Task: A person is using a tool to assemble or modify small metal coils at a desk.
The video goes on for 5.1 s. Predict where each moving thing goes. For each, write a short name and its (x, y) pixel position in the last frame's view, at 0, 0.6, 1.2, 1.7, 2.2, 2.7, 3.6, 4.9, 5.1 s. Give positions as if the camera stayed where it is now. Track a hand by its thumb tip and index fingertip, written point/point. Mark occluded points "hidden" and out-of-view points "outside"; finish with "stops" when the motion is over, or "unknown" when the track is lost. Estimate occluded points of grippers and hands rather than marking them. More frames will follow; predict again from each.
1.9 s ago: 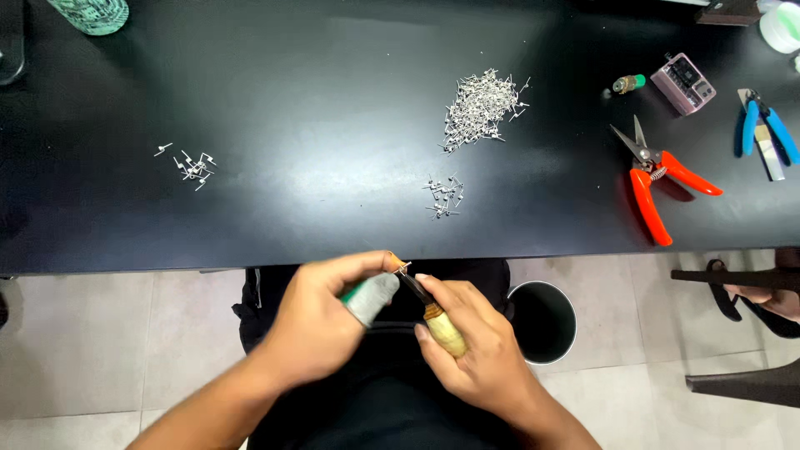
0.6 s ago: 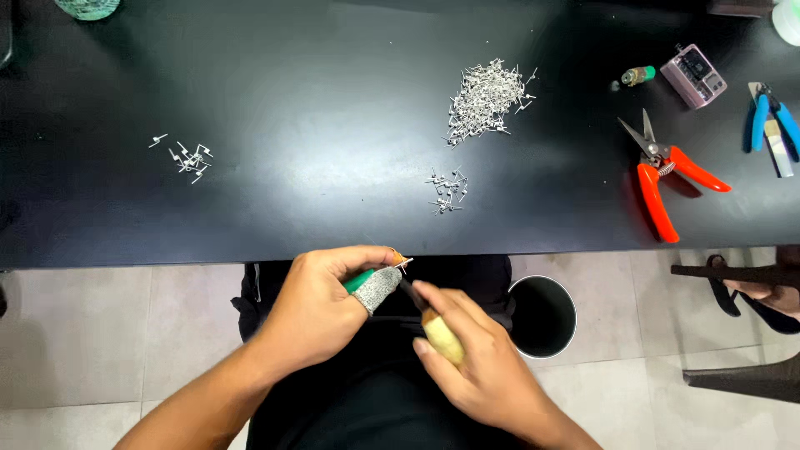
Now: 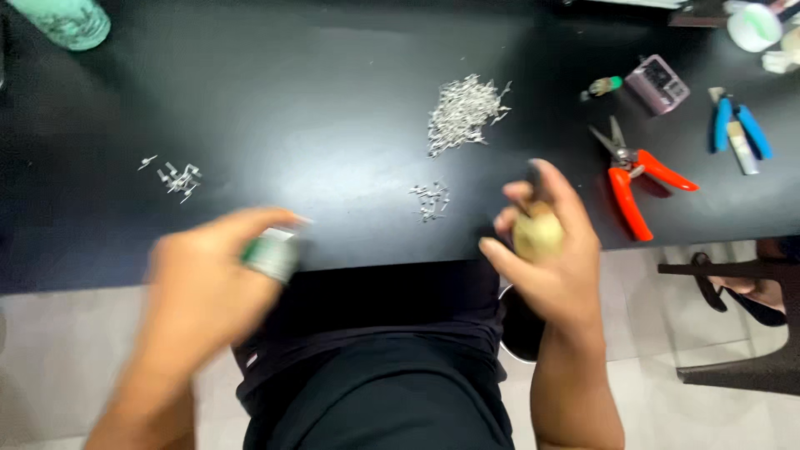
wooden-handled blade tool: (536, 222) (467, 185) (470, 183) (503, 142) (464, 179) (525, 220) (430, 318) stops
green-handled pin tool: (254, 249) (249, 253) (279, 257) (282, 256) (283, 259) (374, 304) (348, 291) stops
left hand: (288, 248)/(297, 224) (288, 237)/(283, 209) (308, 246)/(312, 222) (312, 245)/(314, 222) (315, 249)/(316, 224) (407, 299)/(414, 276) (385, 284)/(387, 257) (388, 281)/(399, 286) (350, 294)/(383, 263)
right hand: (487, 241)/(534, 167) (459, 201)/(453, 183) (458, 197)/(460, 177) (489, 163)/(486, 145) (451, 197)/(448, 183) (478, 246)/(497, 209) (409, 336)/(413, 280) (410, 327)/(408, 279) (409, 337)/(409, 283)

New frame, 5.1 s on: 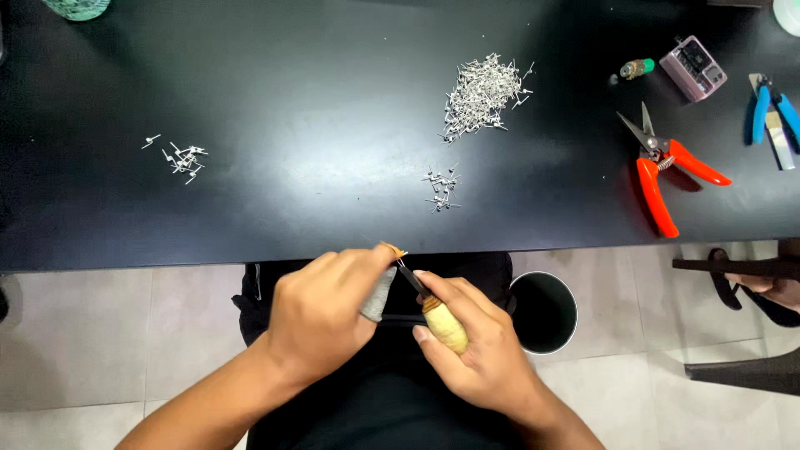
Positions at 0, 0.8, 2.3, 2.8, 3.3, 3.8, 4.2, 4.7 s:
green-handled pin tool: (353, 280) (354, 276) (371, 306) (365, 306) (359, 283) (367, 290) stops
small metal coil: (401, 256) (396, 254) (403, 266) (397, 277) (402, 260) (406, 263) (402, 262) (398, 257)
left hand: (359, 284)/(394, 253) (376, 278)/(395, 251) (401, 267)/(403, 274) (357, 297)/(407, 265) (399, 283)/(405, 260) (389, 283)/(401, 259) (394, 286)/(403, 262) (387, 279)/(389, 260)

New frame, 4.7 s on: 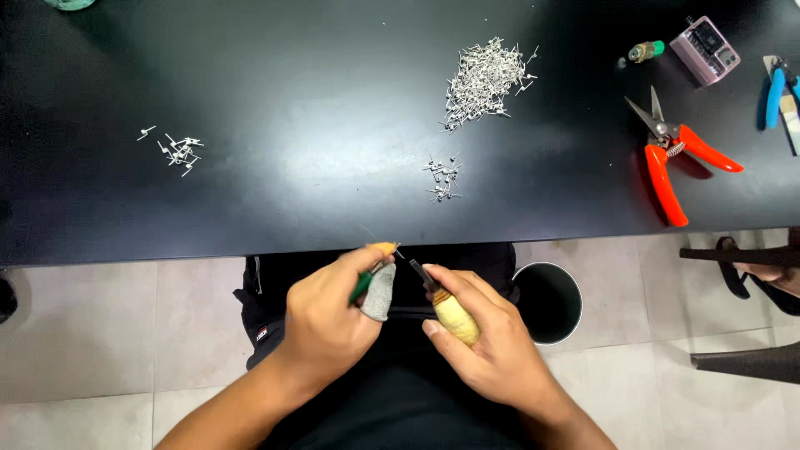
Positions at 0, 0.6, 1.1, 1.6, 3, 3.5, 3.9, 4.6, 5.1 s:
wooden-handled blade tool: (446, 304) (437, 312) (445, 305) (439, 313) (451, 339) (425, 357) (426, 341) (507, 173) (474, 155)
green-handled pin tool: (362, 284) hidden hidden (378, 314) (378, 353) (384, 360) (380, 355) (180, 197) (157, 202)
small metal coil: (398, 250) (406, 257) (399, 252) (395, 265) (392, 365) (396, 371) (390, 364) hidden hidden
left hand: (386, 273)/(387, 253) (381, 283)/(399, 273) (376, 273)/(396, 262) (393, 270)/(398, 272) (376, 364)/(378, 367) (376, 372)/(382, 375) (371, 366)/(367, 372) (199, 159)/(169, 148) (192, 168)/(144, 137)
right hand: (427, 325)/(426, 269) (419, 332)/(423, 273) (428, 323)/(424, 266) (425, 328)/(419, 275) (457, 339)/(434, 334) (456, 347)/(430, 339) (470, 344)/(437, 319) (485, 194)/(488, 158) (466, 163)/(458, 148)

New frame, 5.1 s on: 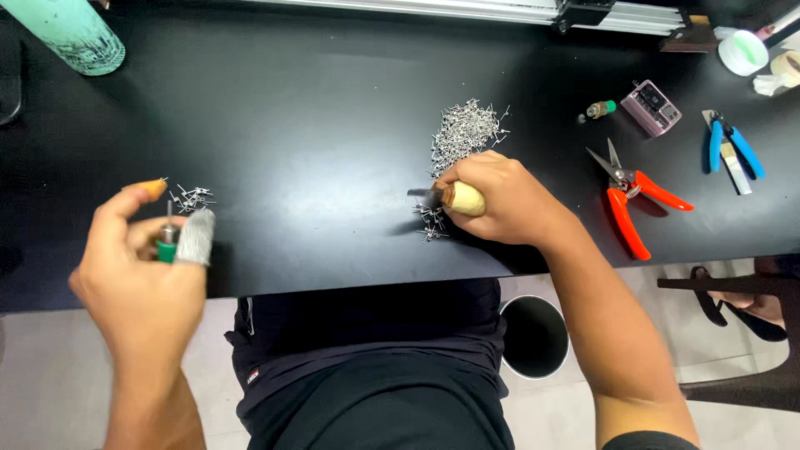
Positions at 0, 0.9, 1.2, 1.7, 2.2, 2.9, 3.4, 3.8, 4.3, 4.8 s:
wooden-handled blade tool: (455, 198) (485, 309) (432, 328) (429, 333) (424, 336) (429, 336) (429, 336) (425, 333) stops
green-handled pin tool: (168, 245) (303, 295) (351, 312) (355, 317) (358, 318) (354, 317) (348, 317) stops
left hand: (201, 214)/(160, 187) (395, 326)/(435, 305) (382, 308)/(393, 274) (383, 311)/(399, 282) (387, 314)/(398, 282) (391, 312)/(398, 285) (363, 299)/(386, 279) (383, 303)/(394, 298) (344, 308)/(377, 283) (387, 309)/(394, 302)
right hand: (449, 204)/(441, 192) (442, 312)/(459, 292) (417, 349)/(419, 288) (410, 356)/(407, 301) (410, 342)/(419, 296) (412, 351)/(413, 301) (413, 356)/(410, 300) (409, 346)/(406, 301) (410, 357)/(405, 303) (408, 354)/(407, 302)

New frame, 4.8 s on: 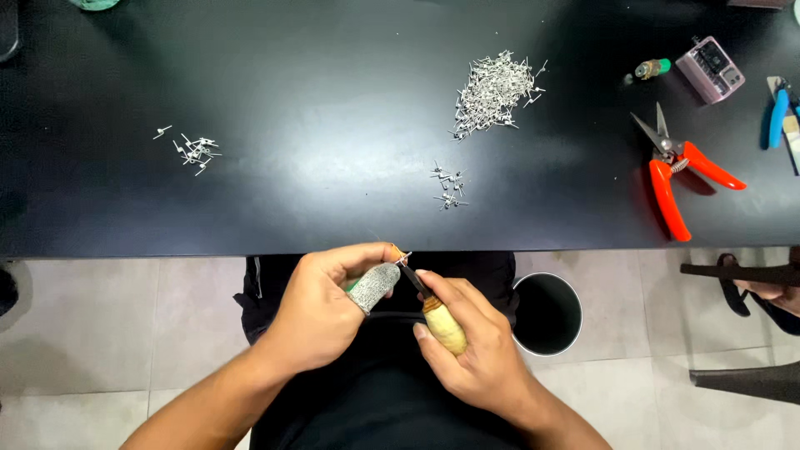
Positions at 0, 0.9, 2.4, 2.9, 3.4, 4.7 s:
wooden-handled blade tool: (436, 312) (437, 314) (443, 310) (441, 315) (488, 326) (588, 226)
green-handled pin tool: (351, 285) (356, 290) (368, 295) hidden hidden (271, 247)
left hand: (399, 279)/(408, 271) (401, 282)/(407, 261) (397, 285)/(386, 251) (402, 269)/(399, 259) (398, 357)/(406, 339) (289, 232)/(283, 207)
right hand: (420, 326)/(421, 273) (420, 327)/(422, 275) (428, 328)/(421, 275) (433, 318)/(431, 269) (492, 334)/(480, 321) (531, 235)/(587, 174)

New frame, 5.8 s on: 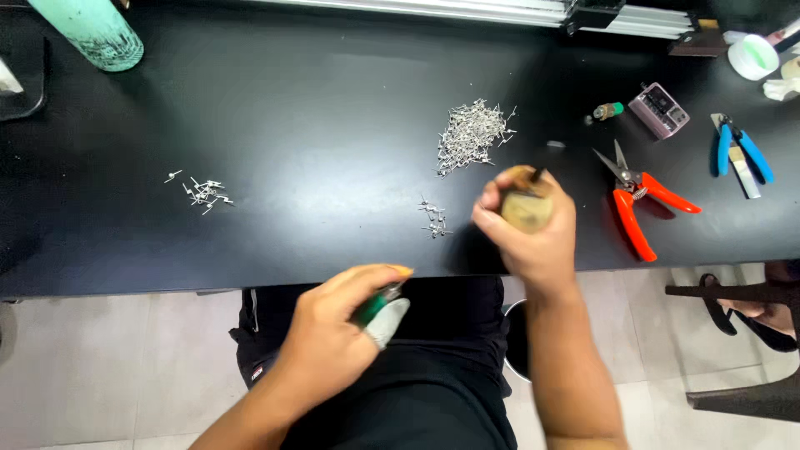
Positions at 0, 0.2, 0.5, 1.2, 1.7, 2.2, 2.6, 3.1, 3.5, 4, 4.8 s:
wooden-handled blade tool: (529, 200) (525, 256) (494, 293) (435, 329) (431, 326) (432, 329) (431, 327) (432, 330) (429, 331) (437, 328) (440, 334)
green-handled pin tool: (374, 305) (371, 305) (368, 306) (360, 307) (371, 303) (364, 302) (359, 301) (353, 300) (361, 308) hidden hidden
small metal coil: hidden hidden (444, 301) (396, 277) (400, 274) (399, 278) (399, 273) (393, 275) (399, 283) (398, 276) (404, 285)
left hand: (399, 305)/(406, 276) (410, 306)/(432, 293) (411, 321)/(436, 305) (395, 299)/(400, 273) (379, 295)/(396, 272) (378, 292)/(390, 277) (362, 293)/(389, 276) (381, 300)/(392, 274) (383, 306)/(396, 281) (376, 296)/(393, 285) (400, 290)/(402, 292)
right hand: (476, 213)/(498, 192) (479, 280)/(497, 247) (447, 305)/(463, 285) (413, 343)/(417, 292) (416, 340)/(418, 290) (417, 343)/(418, 293) (416, 341)/(417, 292) (418, 349)/(416, 297) (413, 346)/(412, 295) (420, 346)/(419, 294) (424, 348)/(423, 299)

